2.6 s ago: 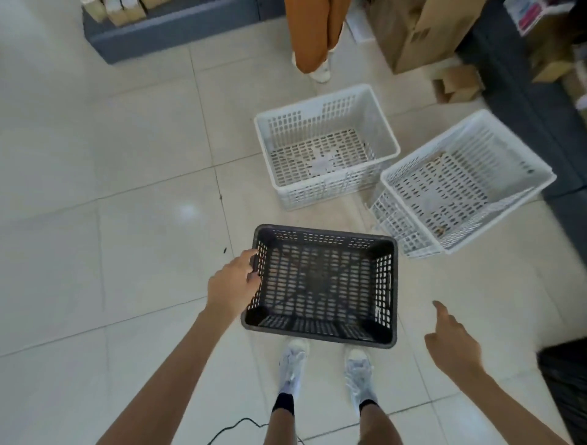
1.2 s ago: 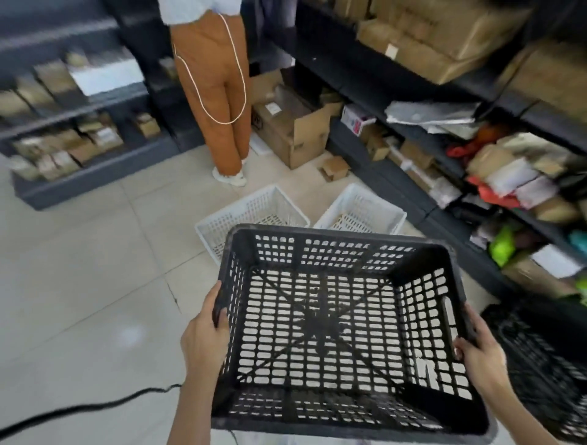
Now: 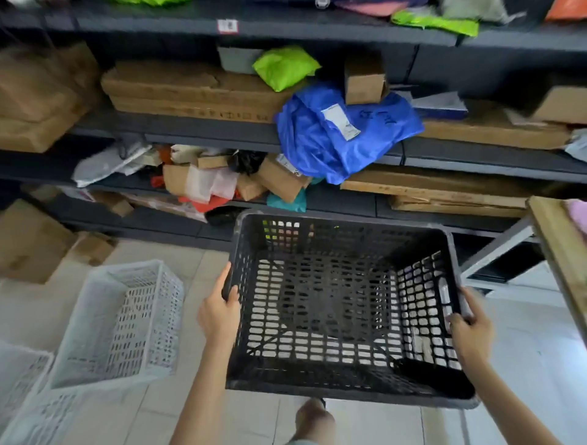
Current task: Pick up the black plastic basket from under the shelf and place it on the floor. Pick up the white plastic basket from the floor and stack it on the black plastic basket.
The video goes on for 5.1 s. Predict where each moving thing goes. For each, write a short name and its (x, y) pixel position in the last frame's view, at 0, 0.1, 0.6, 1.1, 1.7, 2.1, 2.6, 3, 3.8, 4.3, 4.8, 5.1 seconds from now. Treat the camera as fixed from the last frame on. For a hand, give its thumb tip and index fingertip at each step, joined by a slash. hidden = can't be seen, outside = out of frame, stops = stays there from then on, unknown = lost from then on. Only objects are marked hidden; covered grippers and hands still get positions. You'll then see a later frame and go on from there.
deep black plastic basket: (341, 307) (351, 289) (359, 258) (350, 266) (344, 264) (342, 258) (327, 249) (327, 249) hidden hidden hidden hidden
left hand: (235, 288)/(227, 264) (254, 267)/(247, 246) (284, 239)/(282, 219) (285, 252)/(284, 236) (284, 255)/(280, 241) (289, 248)/(284, 235) (252, 232)/(246, 220) (139, 299)/(125, 280) outside outside (68, 340)/(59, 345) (99, 359)/(76, 370)
right hand: (454, 323)/(453, 284) (462, 303)/(462, 266) (443, 275)/(445, 248) (412, 278)/(414, 257) (408, 278)/(410, 256) (391, 271)/(392, 254) (319, 207)/(311, 204) (224, 206)/(217, 204) (30, 288)/outside (42, 275)/(25, 281) (112, 265)/(105, 271) (125, 269)/(109, 267)

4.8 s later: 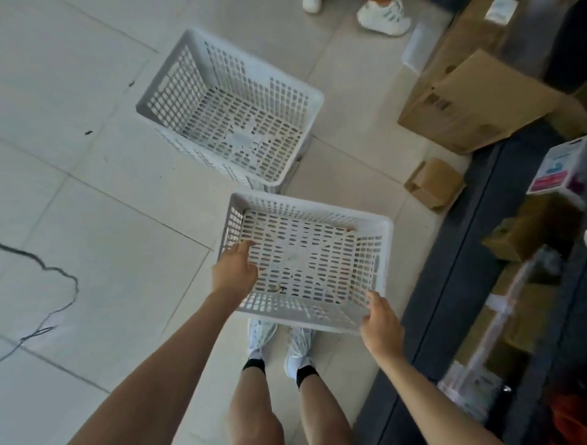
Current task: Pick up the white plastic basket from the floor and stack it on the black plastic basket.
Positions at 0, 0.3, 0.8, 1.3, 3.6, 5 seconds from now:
stained white plastic basket: (303, 261) (303, 263) (302, 265) (271, 277) hidden outside
left hand: (250, 265)/(253, 243) (241, 258)/(237, 230) (215, 262)/(217, 232) (105, 311)/(97, 266) unknown
right hand: (370, 316)/(365, 294) (371, 287)/(382, 261) (371, 287)/(391, 259) (367, 286)/(379, 235) unknown

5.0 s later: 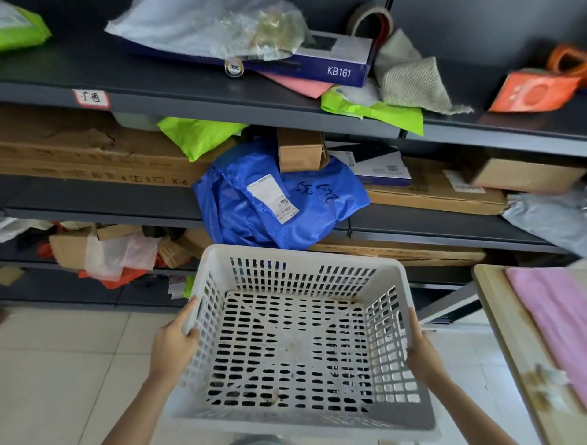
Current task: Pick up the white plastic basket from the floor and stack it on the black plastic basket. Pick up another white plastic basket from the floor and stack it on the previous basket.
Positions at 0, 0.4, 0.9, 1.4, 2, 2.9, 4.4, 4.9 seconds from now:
stained white plastic basket: (298, 341) (299, 343) (298, 343) (306, 364) outside hidden hidden hidden
left hand: (191, 333)/(194, 298) (193, 331)/(195, 299) (192, 332)/(193, 300) (182, 372)/(165, 338) outside unknown
right hand: (413, 351)/(414, 302) (412, 354)/(414, 304) (414, 356)/(414, 308) (391, 362)/(403, 321) outside outside outside outside

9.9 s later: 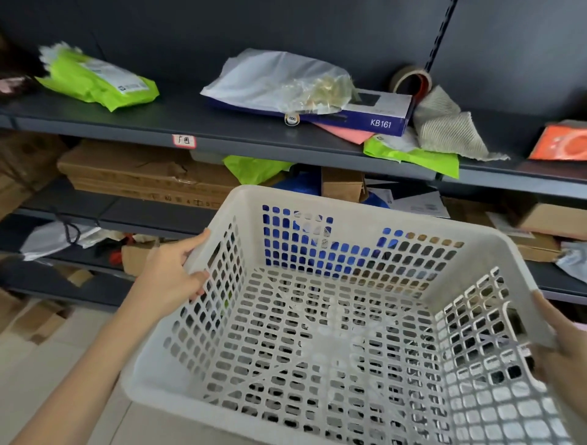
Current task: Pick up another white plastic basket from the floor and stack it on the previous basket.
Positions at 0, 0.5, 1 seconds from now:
white plastic basket: (339, 321) (349, 332) (349, 339)
left hand: (205, 273)/(207, 229) (200, 278)/(210, 231) (192, 296)/(198, 240)
right hand: (537, 355)/(529, 302) (538, 343)/(534, 283) (541, 340)/(533, 288)

